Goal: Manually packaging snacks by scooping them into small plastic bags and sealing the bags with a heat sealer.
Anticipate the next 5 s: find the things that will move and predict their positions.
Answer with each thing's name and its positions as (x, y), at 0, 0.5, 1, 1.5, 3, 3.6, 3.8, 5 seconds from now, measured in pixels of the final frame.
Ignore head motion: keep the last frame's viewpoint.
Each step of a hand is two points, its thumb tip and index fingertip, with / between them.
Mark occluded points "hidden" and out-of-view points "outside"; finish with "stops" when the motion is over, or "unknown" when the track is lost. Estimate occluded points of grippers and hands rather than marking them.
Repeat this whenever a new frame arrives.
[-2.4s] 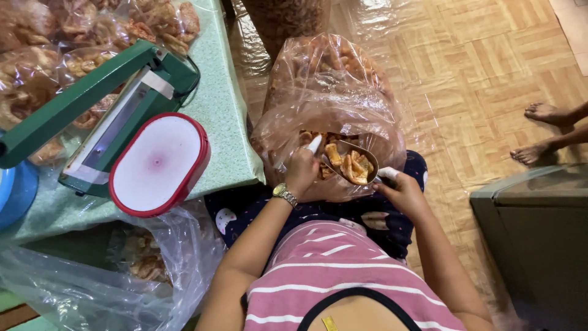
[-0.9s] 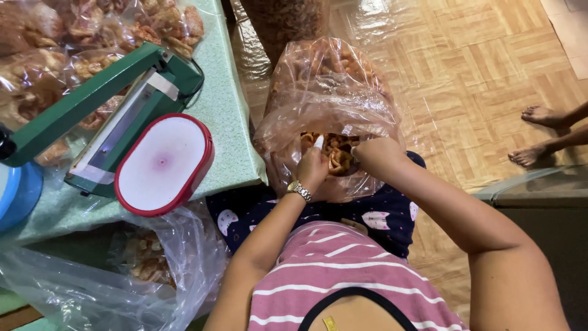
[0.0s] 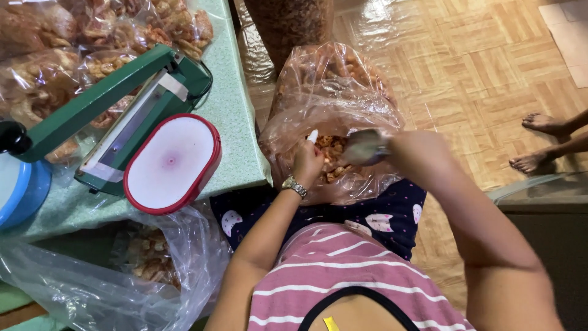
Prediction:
small clear snack bag: (331, 164) (323, 155) (231, 142) (125, 147) (71, 173) (140, 139) (158, 136) (149, 141)
green heat sealer: (133, 115) (133, 115) (133, 115) (133, 115) (133, 115) (133, 115) (133, 115) (105, 121)
left hand: (320, 154)/(318, 156) (309, 136)/(307, 130) (243, 177)/(207, 118) (164, 171)/(64, 131) outside (77, 145)/(51, 133) (76, 145)/(61, 129) (10, 89)/(53, 118)
right hand: (389, 164)/(398, 163) (342, 167)/(339, 140) (236, 134)/(235, 99) (134, 155)/(102, 134) outside (40, 93)/(68, 82) (88, 85)/(98, 75) (69, 107)/(97, 92)

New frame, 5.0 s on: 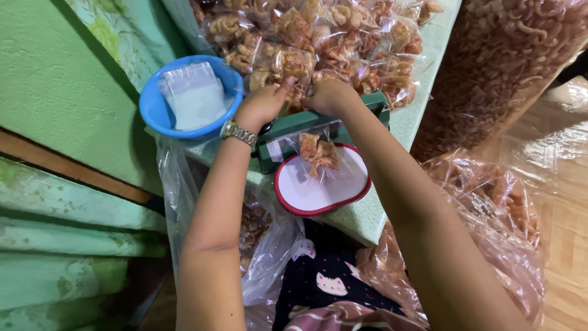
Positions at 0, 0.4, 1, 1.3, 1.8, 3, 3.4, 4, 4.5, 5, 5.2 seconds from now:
metal scoop: hidden hidden hidden hidden (438, 288) (440, 296) (436, 297) (437, 293) (432, 280) (434, 275) (430, 270)
small clear snack bag: (319, 153) (317, 154) (319, 153) (323, 152) (323, 152) (244, 197) hidden hidden hidden hidden hidden
small clear snack bag: hidden hidden hidden hidden hidden hidden hidden (208, 107) (319, 237) (400, 297) (395, 295)
left hand: (297, 79)/(284, 102) (290, 76)/(279, 103) (285, 76)/(271, 110) (288, 77)/(274, 107) (300, 54)/(288, 72) (255, 210)/(243, 190) (238, 192)/(215, 172) (231, 121)/(229, 105) (325, 229)/(322, 214) (404, 309)/(404, 293) (395, 307)/(395, 289)
right hand: (301, 102)/(317, 100) (302, 102)/(318, 103) (307, 99)/(317, 101) (343, 111)/(339, 109) (473, 281)/(455, 272) (458, 299)/(452, 296) (441, 290)/(437, 287) (447, 300)/(443, 294) (438, 285)/(440, 286) (444, 289)/(449, 288) (429, 288)/(440, 291)

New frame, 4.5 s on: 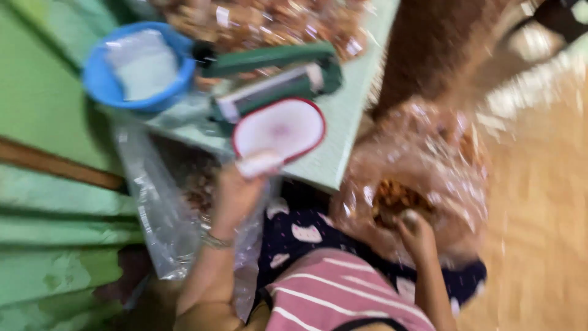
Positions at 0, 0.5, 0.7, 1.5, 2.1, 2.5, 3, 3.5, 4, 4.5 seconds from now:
metal scoop: (390, 217) (397, 217) (394, 214) (409, 194) (394, 200) (392, 202) (405, 197) (405, 187) (398, 178) (418, 214)
small clear snack bag: (265, 179) (357, 233) (354, 233) (338, 236) (344, 235) (353, 223) (380, 193) (381, 193) (384, 188) (396, 213)
left hand: (269, 171)/(265, 157) (362, 243)/(361, 229) (355, 243)/(354, 228) (330, 251)/(333, 240) (330, 237)/(337, 236) (351, 235)/(357, 226) (375, 200)/(378, 198) (380, 198)/(379, 195) (380, 194)/(376, 196) (392, 219)/(385, 221)
right hand: (395, 221)/(399, 222) (407, 228)/(412, 228) (395, 231)/(405, 232) (423, 197)/(423, 203) (407, 206)/(401, 210) (403, 212)/(397, 211) (416, 224)/(415, 211) (417, 211)/(418, 202) (407, 201)/(408, 195) (420, 236)/(424, 226)

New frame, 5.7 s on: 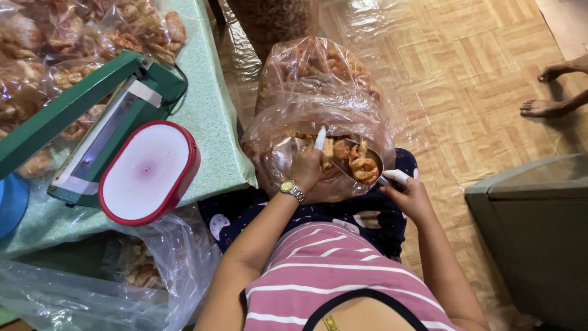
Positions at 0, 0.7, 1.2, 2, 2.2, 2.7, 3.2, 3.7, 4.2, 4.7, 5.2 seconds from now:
metal scoop: (363, 165) (352, 166) (337, 159) (341, 163) (341, 164) (345, 156) (334, 151) (339, 152) (338, 156) (337, 162) (336, 170)
small clear snack bag: (329, 160) (327, 163) (321, 163) (314, 165) (312, 165) (323, 164) (321, 159) (310, 151) (312, 158) (316, 164) (308, 154)
left hand: (317, 161)/(319, 150) (325, 156)/(324, 153) (316, 155)/(316, 153) (304, 162)/(305, 162) (299, 157)/(300, 157) (315, 158)/(318, 148) (309, 160)/(311, 155) (302, 159)/(301, 155) (301, 166)/(303, 155) (312, 169)/(314, 155) (301, 152)/(306, 134)
right hand: (377, 191)/(380, 174) (375, 191)/(374, 176) (362, 179)/(362, 165) (362, 183)/(361, 168) (361, 185)/(362, 168) (367, 175)/(376, 166) (356, 161)/(361, 155) (357, 164)/(358, 159) (316, 165)/(317, 146) (317, 167)/(318, 157) (325, 164)/(320, 154)

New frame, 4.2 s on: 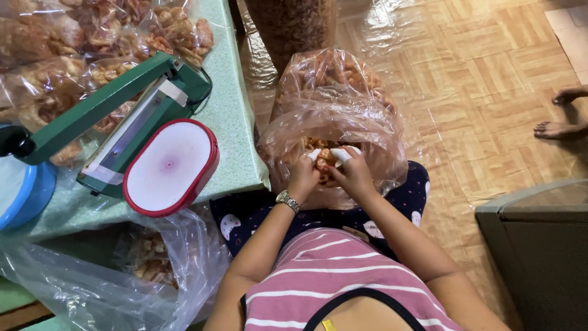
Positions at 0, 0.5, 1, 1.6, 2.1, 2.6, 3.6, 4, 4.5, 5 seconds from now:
metal scoop: (351, 165) (351, 171) (350, 179) stops
small clear snack bag: (325, 164) (329, 170) (324, 158) (325, 154) (327, 154) (323, 151) (321, 151) (320, 154) (314, 156) (323, 154)
left hand: (314, 171)/(317, 160) (324, 175)/(327, 161) (316, 156)/(323, 139) (328, 155)/(320, 126) (336, 170)/(329, 139) (328, 152)/(313, 127) (329, 160)/(314, 136) (333, 158)/(316, 136) (319, 154)/(303, 136) (335, 169)/(323, 152)
right hand: (329, 171)/(332, 152) (330, 172)/(331, 163) (339, 170)/(335, 159) (335, 153)/(333, 152) (332, 156)/(331, 154) (336, 180)/(342, 157) (324, 175)/(331, 162) (331, 177)/(338, 152) (329, 175)/(337, 160) (340, 166)/(344, 158)

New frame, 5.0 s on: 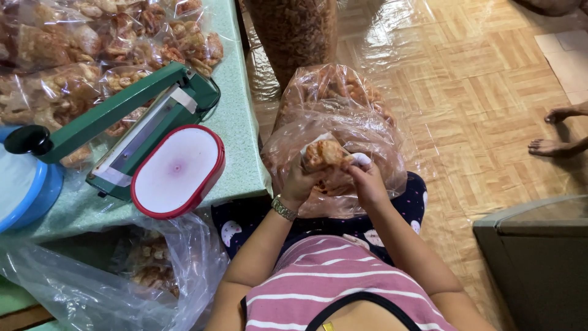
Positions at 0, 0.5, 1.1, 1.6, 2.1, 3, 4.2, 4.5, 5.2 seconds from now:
small clear snack bag: (325, 158) (330, 161) (326, 156) (324, 154) (321, 162) (325, 166) (315, 195) (330, 177) (335, 179)
left hand: (337, 172)/(325, 156) (342, 178)/(323, 138) (344, 174)/(328, 148) (331, 160)/(323, 134) (328, 168)/(319, 136) (334, 181)/(329, 133) (334, 170)/(338, 143) (328, 174)/(330, 146) (352, 171)/(348, 132)
right hand: (342, 169)/(345, 162) (343, 166)/(346, 150) (338, 177)/(339, 161) (335, 164)/(342, 137) (329, 154)/(324, 150) (341, 170)/(338, 167) (343, 192)/(338, 175) (343, 186)/(338, 165) (340, 163)/(338, 156)

